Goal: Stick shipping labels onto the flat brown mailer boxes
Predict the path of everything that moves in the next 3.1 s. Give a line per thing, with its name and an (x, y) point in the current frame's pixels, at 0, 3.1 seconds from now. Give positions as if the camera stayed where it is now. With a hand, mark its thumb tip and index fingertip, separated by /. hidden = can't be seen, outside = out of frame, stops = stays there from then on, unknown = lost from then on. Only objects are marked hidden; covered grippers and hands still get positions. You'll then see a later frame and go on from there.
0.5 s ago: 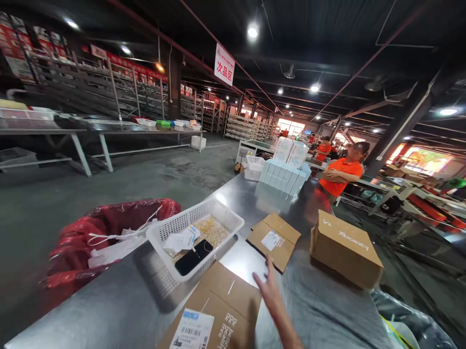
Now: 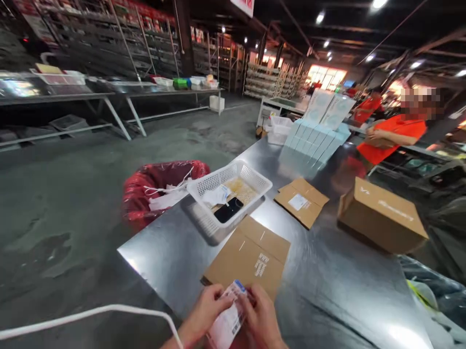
strip of white shipping labels: (228, 318) (216, 309)
right hand: (238, 294)/(236, 297) (225, 291)/(230, 288)

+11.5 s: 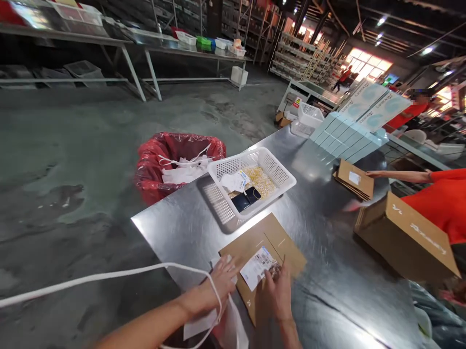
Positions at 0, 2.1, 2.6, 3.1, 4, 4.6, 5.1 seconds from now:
strip of white shipping labels: (218, 323) hidden (223, 314) (224, 321) (221, 327) stops
white shipping label: (257, 268) hidden (261, 268) (263, 271) (264, 273) stops

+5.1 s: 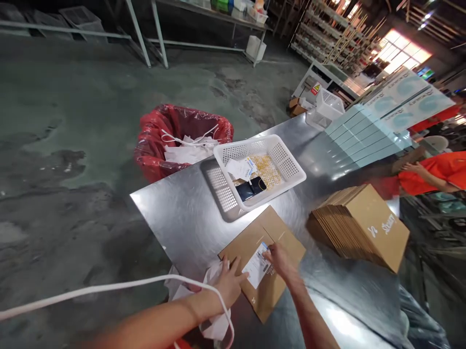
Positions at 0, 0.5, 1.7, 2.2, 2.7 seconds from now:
strip of white shipping labels: (213, 312) (211, 314) (223, 280) (251, 294) (309, 323)
small flat brown mailer box: (262, 262) (263, 256) (268, 274) (347, 219) (384, 194)
white shipping label: (256, 265) (260, 268) (260, 275) (342, 218) (380, 192)
left hand: (237, 295)/(242, 298) (235, 296)/(240, 300) (223, 260)/(230, 263) unknown
right hand: (272, 253)/(270, 254) (265, 269)/(270, 265) unknown

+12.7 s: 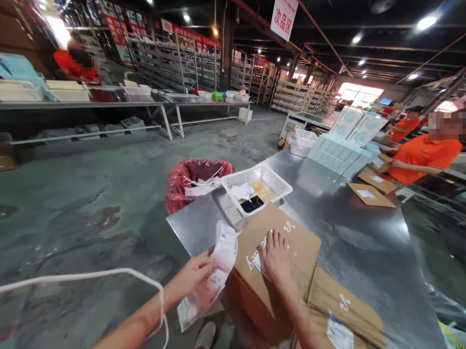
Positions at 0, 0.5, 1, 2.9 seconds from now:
strip of white shipping labels: (219, 262) (277, 324) outside (268, 328)
flat brown Sbeauty mailer box: (278, 252) (323, 316) outside outside
white shipping label: (261, 264) (326, 321) outside outside
left hand: (219, 268)/(221, 279) (264, 341)/outside outside (264, 338)/(255, 348)
right hand: (264, 248)/(267, 237) (337, 316)/(353, 310) (302, 324)/(293, 292) (327, 334)/(329, 302)

